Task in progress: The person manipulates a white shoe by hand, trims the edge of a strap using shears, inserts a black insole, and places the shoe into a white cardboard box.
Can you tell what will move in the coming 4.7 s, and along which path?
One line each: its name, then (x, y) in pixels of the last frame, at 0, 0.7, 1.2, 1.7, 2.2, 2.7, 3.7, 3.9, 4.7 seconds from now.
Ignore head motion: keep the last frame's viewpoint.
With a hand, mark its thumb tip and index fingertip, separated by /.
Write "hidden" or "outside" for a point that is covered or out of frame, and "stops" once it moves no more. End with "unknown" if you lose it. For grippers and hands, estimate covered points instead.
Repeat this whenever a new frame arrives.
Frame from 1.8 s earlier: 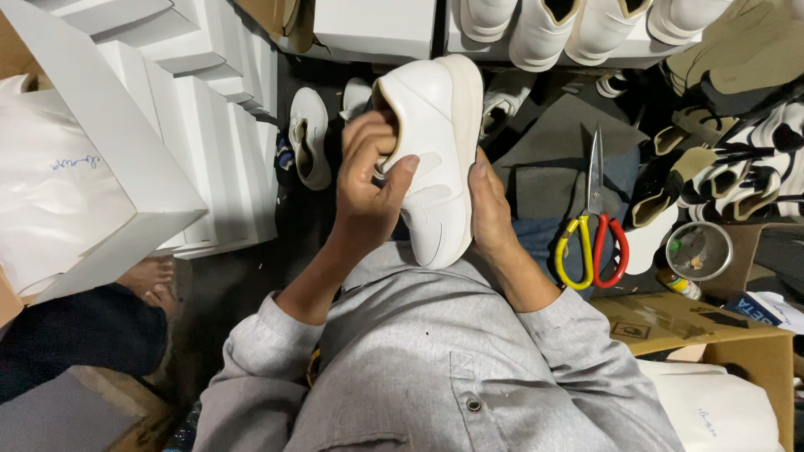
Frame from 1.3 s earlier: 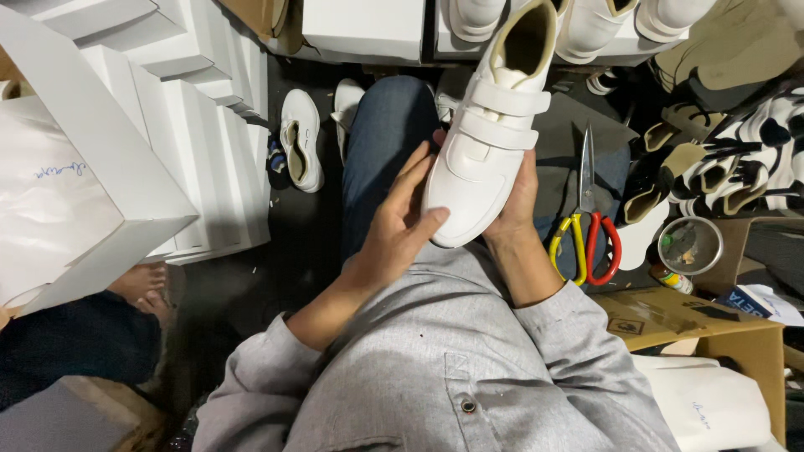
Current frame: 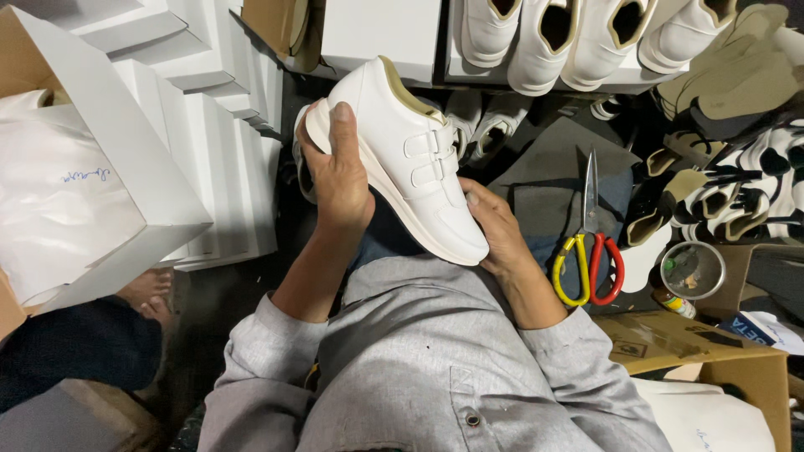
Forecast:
white velcro-strap shoe: (404, 163) (379, 181) (403, 168) (448, 119) (454, 118) (446, 122) (448, 121) (449, 122) (447, 129)
shears with red and yellow handles: (589, 236) (587, 235) (487, 257) (487, 249) (482, 243) (486, 236) (492, 212) stops
left hand: (354, 110)/(327, 103) (324, 201)/(305, 185) (353, 204)/(345, 178) (393, 175)/(367, 138) (396, 179)/(371, 142) (397, 174)/(373, 141) (413, 180)/(381, 152) (411, 176)/(377, 144) (424, 180)/(378, 147)
right hand: (471, 201)/(450, 188) (575, 295)/(606, 251) (515, 298)/(467, 263) (538, 285)/(455, 256) (522, 277)/(455, 249) (486, 272)/(468, 233) (466, 247)/(507, 211) (468, 242)/(504, 208) (463, 240)/(498, 208)

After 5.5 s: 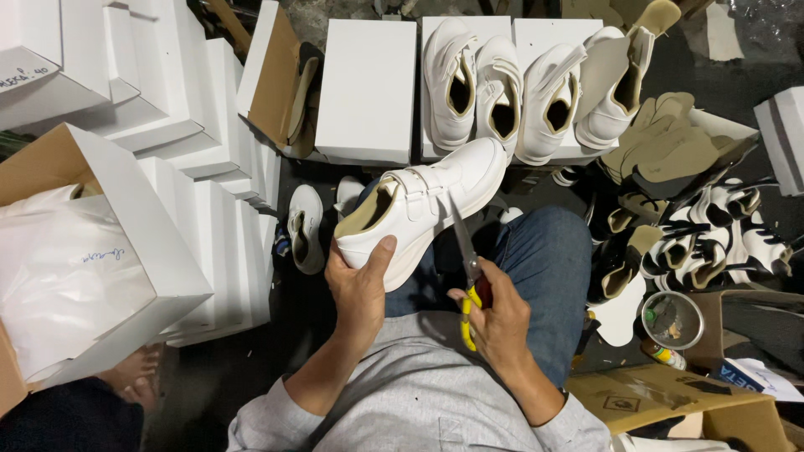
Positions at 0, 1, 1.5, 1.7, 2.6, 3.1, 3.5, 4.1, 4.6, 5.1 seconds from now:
white velcro-strap shoe: (421, 203) (401, 190) (482, 238) (467, 263) (422, 268) (429, 262) (436, 258) stops
shears with red and yellow handles: (472, 274) (543, 285) (552, 297) stops
left hand: (402, 247)/(363, 221) (381, 270)/(332, 236) (426, 305)/(419, 259) (420, 249)/(406, 208) (346, 203)/(363, 201) (362, 189)/(360, 181) (415, 225)/(363, 174) (418, 238)/(395, 183) (376, 212)/(376, 174) (395, 240)/(390, 186)
right hand: (450, 299)/(478, 270) (513, 294)/(538, 249) (530, 232)/(486, 225) (507, 258)/(477, 229) (504, 275)/(478, 247) (499, 277)/(485, 255) (517, 268)/(492, 259) (520, 271)/(492, 268) (525, 271)/(492, 270) (527, 281)/(498, 269)

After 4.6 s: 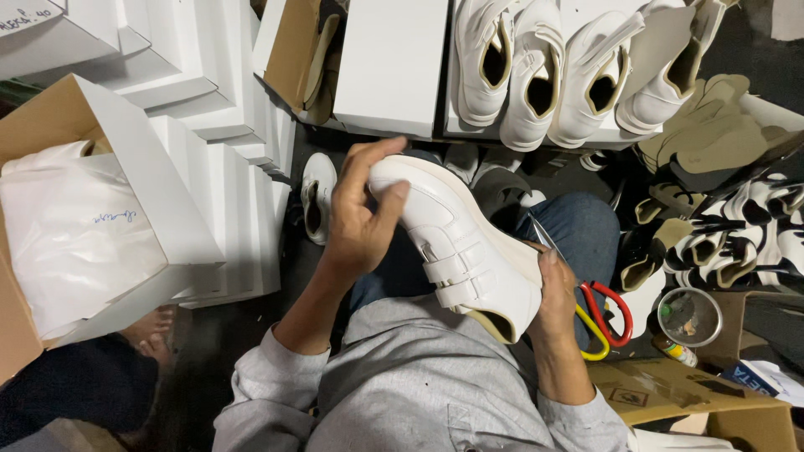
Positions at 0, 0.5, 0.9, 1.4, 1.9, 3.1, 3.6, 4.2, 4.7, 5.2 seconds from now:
white velcro-strap shoe: (459, 245) (459, 247) (459, 242) (451, 249) (456, 226) (456, 238) (393, 281) (237, 247) (154, 213) (345, 168)
white shoebox with tissue paper inside: (88, 223) (88, 223) (88, 223) (88, 223) (88, 223) (88, 223) (88, 223) (92, 221) (136, 233) (316, 205)
left hand: (400, 189)/(402, 147) (417, 219)/(416, 161) (379, 196)/(402, 148) (366, 161)/(398, 170) (404, 199)/(393, 158) (306, 251)/(302, 230) (200, 299)/(249, 271) (77, 292)/(78, 301) (192, 302)/(182, 305) (322, 285)/(305, 272)
right hand: (550, 260)/(515, 256) (552, 272)/(521, 256) (555, 268)/(523, 258) (535, 258)/(513, 264) (517, 262)/(485, 269) (517, 304)/(497, 256) (451, 336)/(424, 275) (278, 306)/(275, 224) (164, 264)/(195, 181) (355, 237)/(378, 171)

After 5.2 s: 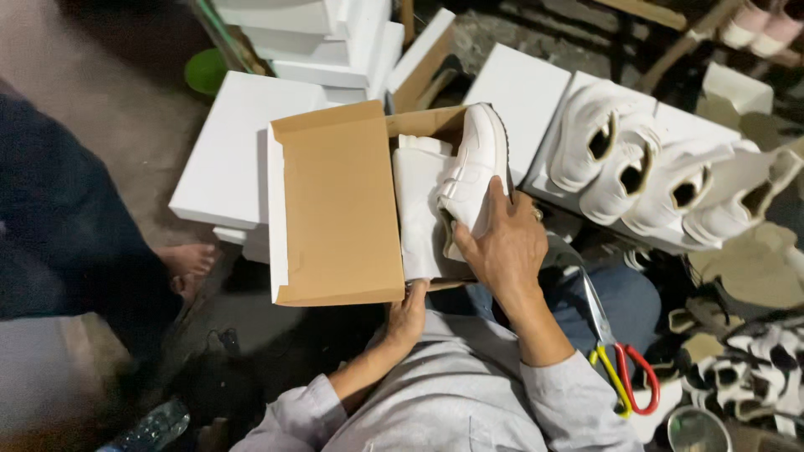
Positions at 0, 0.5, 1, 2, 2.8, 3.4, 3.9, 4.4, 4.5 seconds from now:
white velcro-strap shoe: (475, 176) (526, 202) (520, 218) hidden hidden hidden hidden hidden hidden
white shoebox with tissue paper inside: (425, 201) (470, 207) (474, 207) (507, 195) (496, 207) (501, 211) (497, 208) (270, 258) (215, 294)
left hand: (413, 265)/(390, 254) (454, 297)/(447, 278) (427, 287)/(416, 257) (491, 284)/(531, 270) (472, 243)/(447, 191) (489, 217)/(456, 191) (482, 224)/(454, 189) (267, 322)/(219, 286) (226, 351)/(183, 324)
right hand: (460, 234)/(498, 187) (494, 254)/(539, 231) (511, 235)/(529, 203) (554, 249)/(542, 227) (543, 190)/(541, 184) (549, 220)/(539, 218) (535, 257)/(539, 236) (345, 287)/(340, 235) (299, 299)/(292, 253)

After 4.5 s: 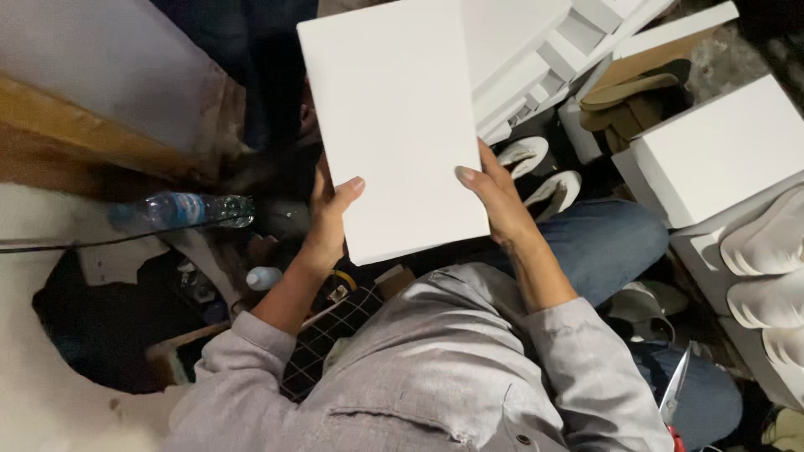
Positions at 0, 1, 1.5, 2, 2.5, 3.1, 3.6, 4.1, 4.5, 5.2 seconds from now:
white shoebox with tissue paper inside: (396, 132) (352, 169) (354, 175) (342, 167) (341, 166) (372, 164) stops
plain white shoebox: (509, 38) (509, 38) (509, 38) (509, 38) (509, 38) (473, 37) (491, 44) (647, 146) (687, 167) (476, 61)
left hand: (372, 186)/(342, 146) (347, 184)/(323, 184) (357, 188)/(343, 206) (337, 186)/(317, 189) (339, 189)/(325, 205) (416, 35)/(388, 52) (431, 93)/(410, 50) (547, 120)/(550, 118) (585, 141)/(580, 143) (411, 55)/(424, 57)
right hand: (456, 181)/(461, 141) (435, 219)/(442, 213) (436, 220)/(441, 214) (440, 220)/(445, 213) (437, 221)/(443, 213) (448, 216)/(450, 209) (485, 191)/(477, 187) (708, 192)/(666, 185) (691, 227)/(733, 215) (644, 263)/(651, 246)

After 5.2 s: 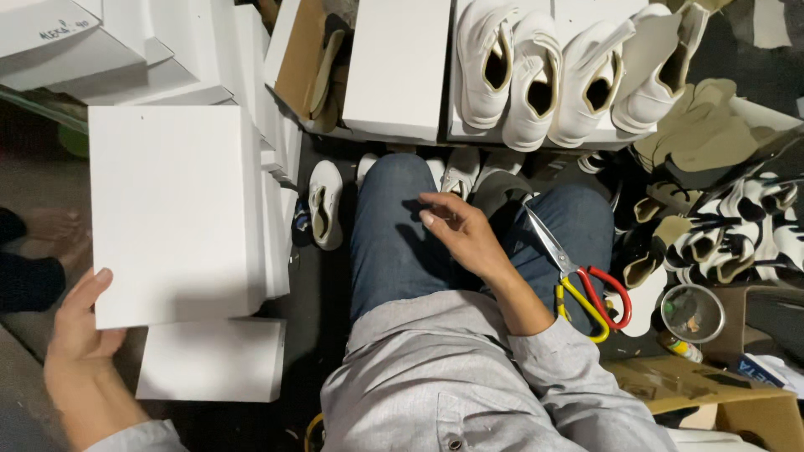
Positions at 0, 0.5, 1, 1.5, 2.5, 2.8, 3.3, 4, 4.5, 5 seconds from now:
white velcro-strap shoe: (485, 63) (485, 63) (485, 63) (478, 95) (432, 161) (410, 177) (397, 188) (380, 176) (389, 185) (377, 175)
left hand: (109, 279)/(130, 258) (349, 245)/(345, 228) (364, 187)/(365, 170) (402, 205)/(380, 170) (410, 138)/(347, 91) (349, 132)/(387, 124) (333, 162)/(395, 152) (307, 161)/(350, 135) (342, 161)/(362, 152) (326, 157)/(348, 137)
right hand: (425, 225)/(419, 205) (463, 233)/(463, 220) (451, 201)/(459, 174) (511, 115)/(497, 126) (502, 182)/(507, 203) (451, 255)/(456, 257) (454, 251)/(460, 212) (480, 247)/(450, 215) (505, 257)/(513, 232) (571, 307)/(581, 267)

